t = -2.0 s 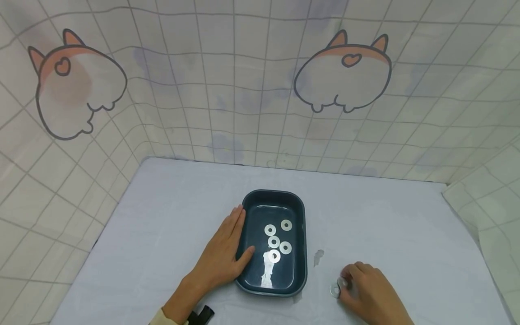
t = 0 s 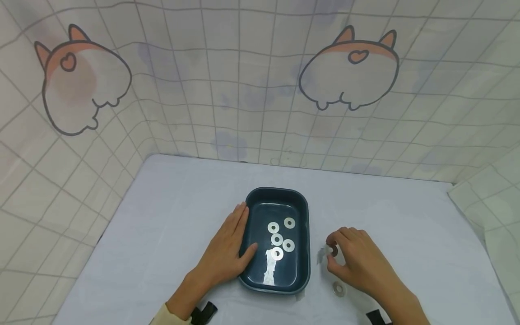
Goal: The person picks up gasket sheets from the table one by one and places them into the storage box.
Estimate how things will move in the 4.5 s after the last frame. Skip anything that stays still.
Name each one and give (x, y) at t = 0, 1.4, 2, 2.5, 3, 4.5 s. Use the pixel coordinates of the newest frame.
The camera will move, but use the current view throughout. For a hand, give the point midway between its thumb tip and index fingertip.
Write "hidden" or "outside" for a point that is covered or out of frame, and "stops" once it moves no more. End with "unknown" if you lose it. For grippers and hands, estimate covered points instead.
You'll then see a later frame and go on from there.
silver metal ring gasket: (333, 250) (301, 226) (290, 222) (285, 231) stops
right hand: (326, 248) (300, 225) (287, 220) (292, 216) (304, 224) (327, 263)

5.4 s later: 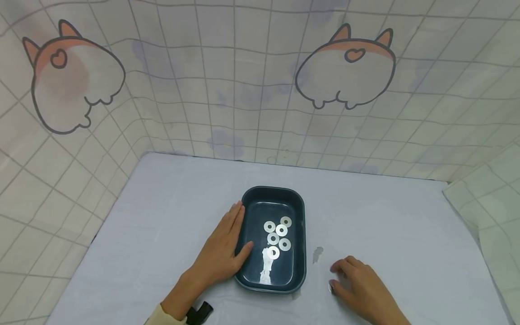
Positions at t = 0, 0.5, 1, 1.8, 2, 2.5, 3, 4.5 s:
silver metal ring gasket: (335, 288) (335, 288) (335, 288) (334, 288) (334, 288) (334, 287) (328, 276) (304, 243)
right hand: (327, 274) (329, 282) (330, 285) (333, 286) (333, 286) (329, 286) (324, 273) (301, 241)

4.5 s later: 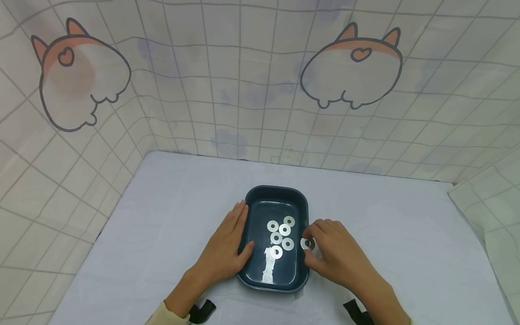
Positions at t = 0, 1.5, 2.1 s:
silver metal ring gasket: (308, 243) (294, 245) (290, 257)
right hand: (305, 241) (292, 243) (291, 243)

